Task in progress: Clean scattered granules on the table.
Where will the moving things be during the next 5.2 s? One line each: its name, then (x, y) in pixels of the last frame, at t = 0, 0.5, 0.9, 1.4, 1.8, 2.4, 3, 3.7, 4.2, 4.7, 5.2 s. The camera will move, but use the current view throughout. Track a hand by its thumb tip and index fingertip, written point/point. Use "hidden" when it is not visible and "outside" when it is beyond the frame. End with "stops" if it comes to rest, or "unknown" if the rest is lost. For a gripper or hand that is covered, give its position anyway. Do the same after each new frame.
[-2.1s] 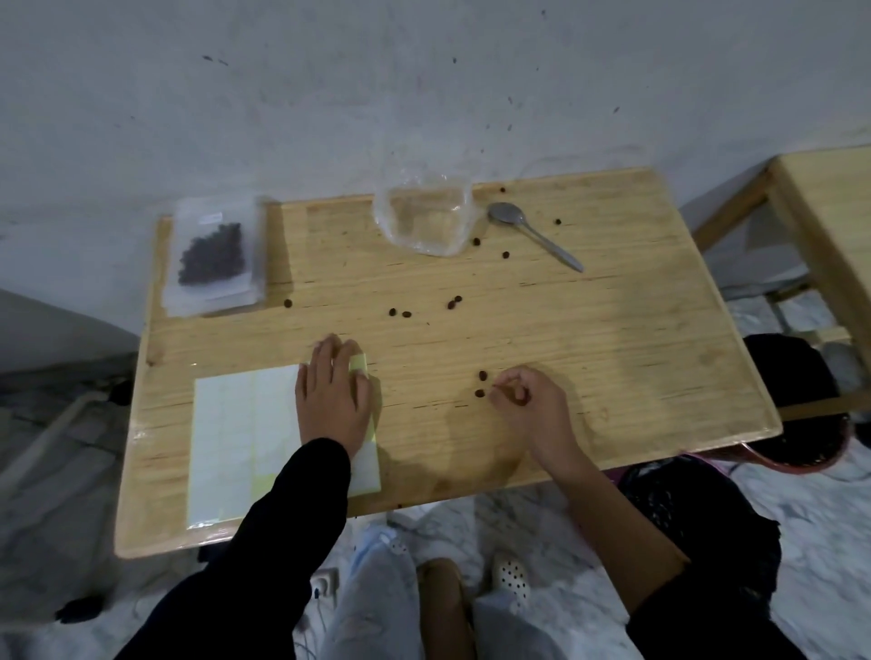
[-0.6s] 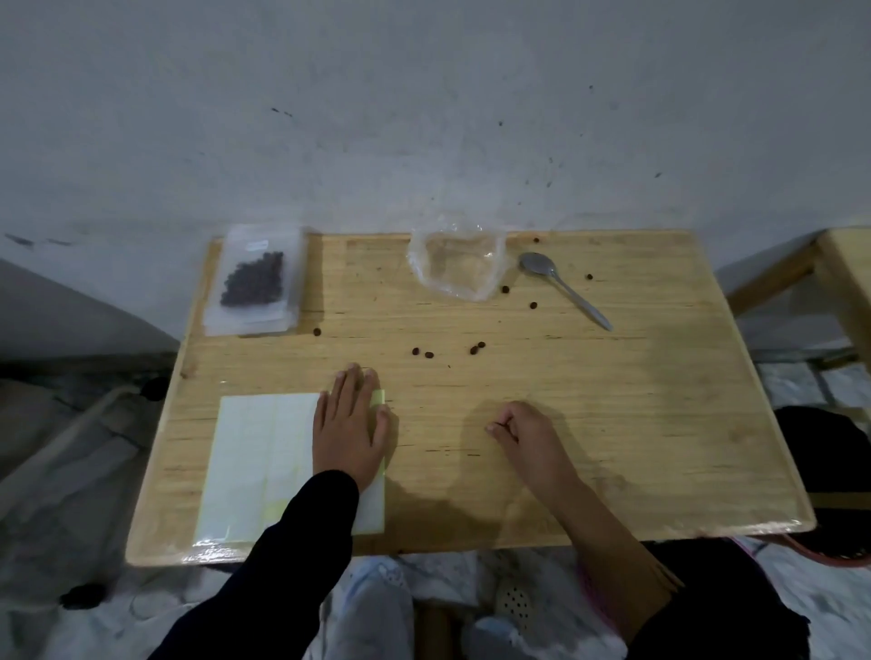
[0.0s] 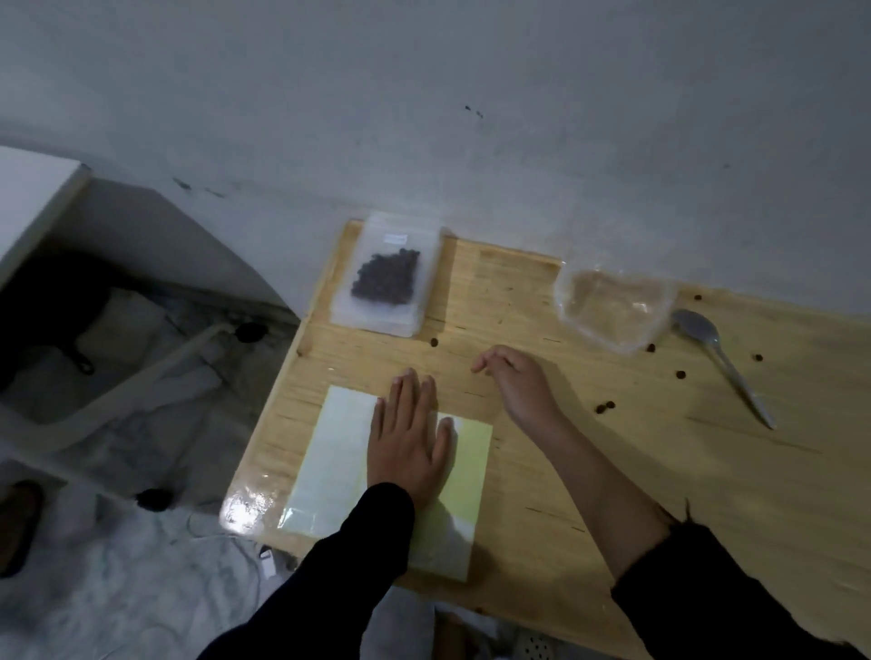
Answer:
left hand: (446, 418)/(425, 377) (443, 417)/(424, 376) (443, 418)/(424, 378) (442, 419)/(426, 382) (473, 380)/(467, 354) (494, 377)/(491, 336) (499, 380)/(490, 336) (498, 381)/(490, 336) (557, 384)/(544, 336) (567, 384)/(547, 340) (566, 382)/(551, 337)
right hand: (491, 362)/(472, 372) (425, 345)/(430, 332) (433, 342)/(444, 342) (464, 330)/(465, 340) (548, 374)/(545, 377) (556, 400)/(565, 381) (580, 401)/(569, 401) (542, 376)/(544, 387) (628, 409)/(613, 403) (594, 409)/(590, 395) (600, 397)/(604, 404)

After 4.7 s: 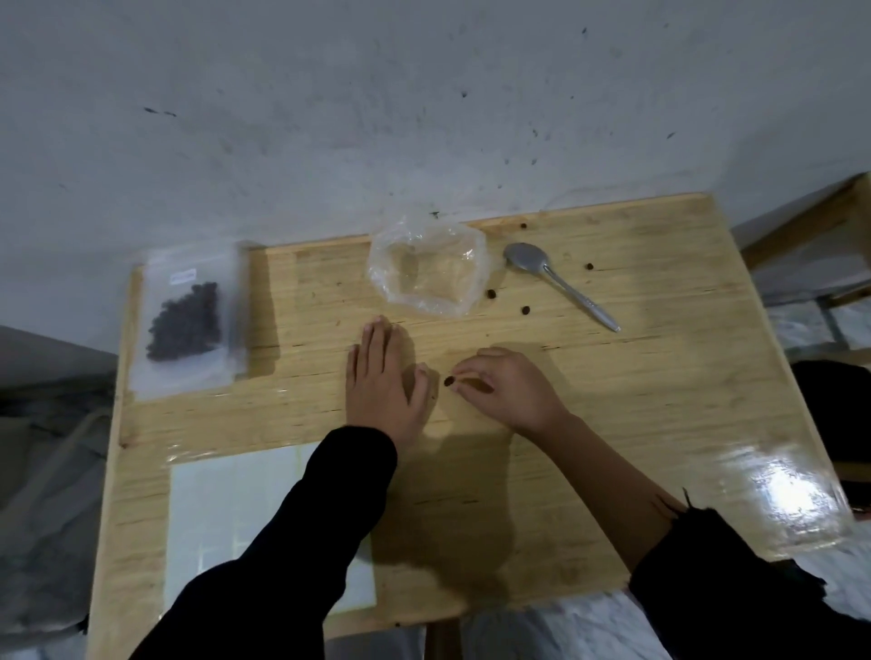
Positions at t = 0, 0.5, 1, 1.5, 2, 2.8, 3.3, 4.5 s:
dark brown granule: (449, 381) (461, 372) (474, 364) hidden hidden hidden hidden hidden
left hand: (420, 365)/(394, 324) (419, 364)/(395, 320) (419, 364)/(394, 321) (419, 364)/(395, 323) (450, 355)/(402, 321) stops
right hand: (452, 381)/(448, 366) (453, 367)/(460, 372) (486, 340)/(478, 355) (477, 350)/(480, 355) (550, 298)/(540, 310) (526, 303)/(527, 308) (503, 283)/(530, 301) (612, 275)/(609, 273)

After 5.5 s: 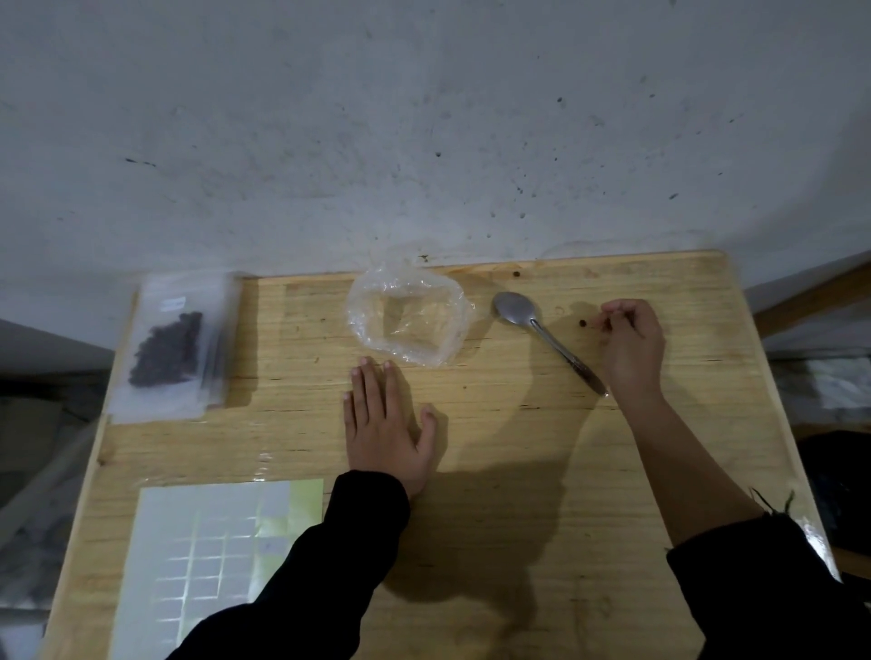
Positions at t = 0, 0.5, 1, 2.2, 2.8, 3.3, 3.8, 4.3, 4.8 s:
clear plastic bag: (410, 313) (410, 313) (410, 313) (410, 313) (410, 313) (411, 312) (580, 367) outside outside
left hand: (424, 405)/(382, 361) (424, 403)/(382, 361) (424, 404)/(382, 363) (424, 406)/(384, 363) (413, 398)/(383, 364) (383, 318)/(392, 300) (516, 364)/(550, 336) outside outside
right hand: (618, 316)/(600, 312) (585, 311)/(581, 314) (602, 299)/(591, 309) (507, 272)/(513, 267) (555, 302)/(555, 306) (526, 382)/(527, 389) (702, 490)/(698, 501) outside outside

